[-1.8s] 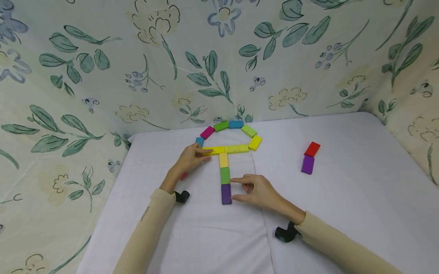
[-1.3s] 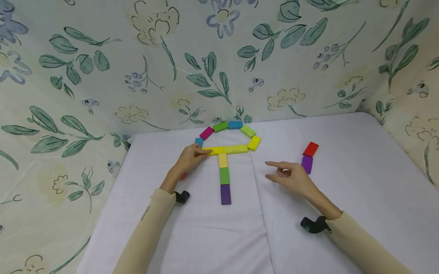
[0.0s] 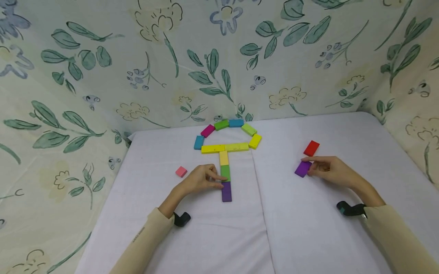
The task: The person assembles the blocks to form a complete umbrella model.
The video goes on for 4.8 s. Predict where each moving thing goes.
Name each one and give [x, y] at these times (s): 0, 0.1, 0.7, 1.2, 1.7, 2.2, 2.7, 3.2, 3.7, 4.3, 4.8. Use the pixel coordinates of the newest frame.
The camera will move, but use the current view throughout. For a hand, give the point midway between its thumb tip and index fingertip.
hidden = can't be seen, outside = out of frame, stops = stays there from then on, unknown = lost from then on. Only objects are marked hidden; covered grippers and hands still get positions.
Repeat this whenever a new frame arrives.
bright purple rectangular block: [303, 169] [303, 170] [300, 173] [291, 177] [273, 183] [232, 208] [224, 209] [221, 208] stops
right hand: [310, 168] [310, 170] [306, 175] [296, 180] [277, 186] [236, 210] [227, 211] [224, 209] stops

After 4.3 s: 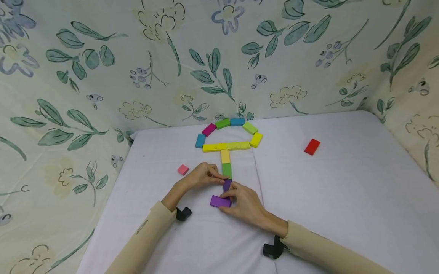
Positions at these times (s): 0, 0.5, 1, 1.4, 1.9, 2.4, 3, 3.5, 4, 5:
red rectangular block: [312, 147] [312, 147] [312, 147] [312, 147] [312, 147] [312, 147] [312, 147] [312, 147] [308, 150] [273, 171]
left hand: [228, 181] [228, 181] [228, 182] [228, 182] [227, 201] stops
right hand: [223, 205] [224, 205] [229, 198] [242, 192] [282, 168] [322, 152] [323, 146] [319, 146] [316, 150] [281, 172]

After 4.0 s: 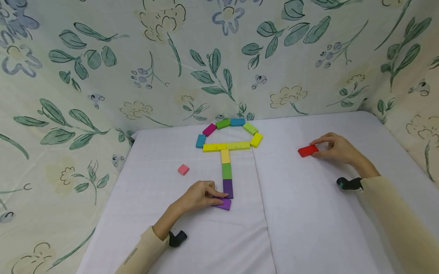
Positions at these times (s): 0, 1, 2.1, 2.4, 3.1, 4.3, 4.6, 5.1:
red rectangular block: [308, 151] [273, 171] [257, 189] [256, 190] [257, 189] [250, 182] [225, 181] [198, 189]
left hand: [228, 201] [228, 201] [228, 201] [233, 197] [259, 190] [251, 184] [225, 182] [198, 190]
right hand: [316, 150] [281, 172] [263, 190] [266, 186] [273, 183] [272, 179] [255, 184] [230, 198]

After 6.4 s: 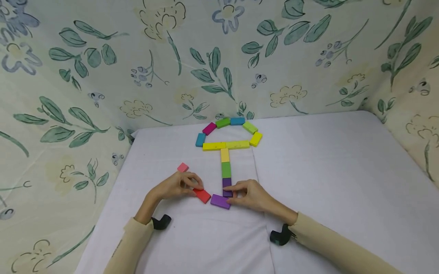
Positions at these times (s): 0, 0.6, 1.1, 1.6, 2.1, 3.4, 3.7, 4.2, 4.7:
small pink square block: [183, 167] [183, 167] [183, 167] [183, 167] [183, 167] [183, 168] [183, 168] [183, 172] [189, 182]
left hand: [203, 193] [205, 193] [205, 194] [205, 193] [204, 194] [186, 169] [185, 169] [186, 173] [191, 183]

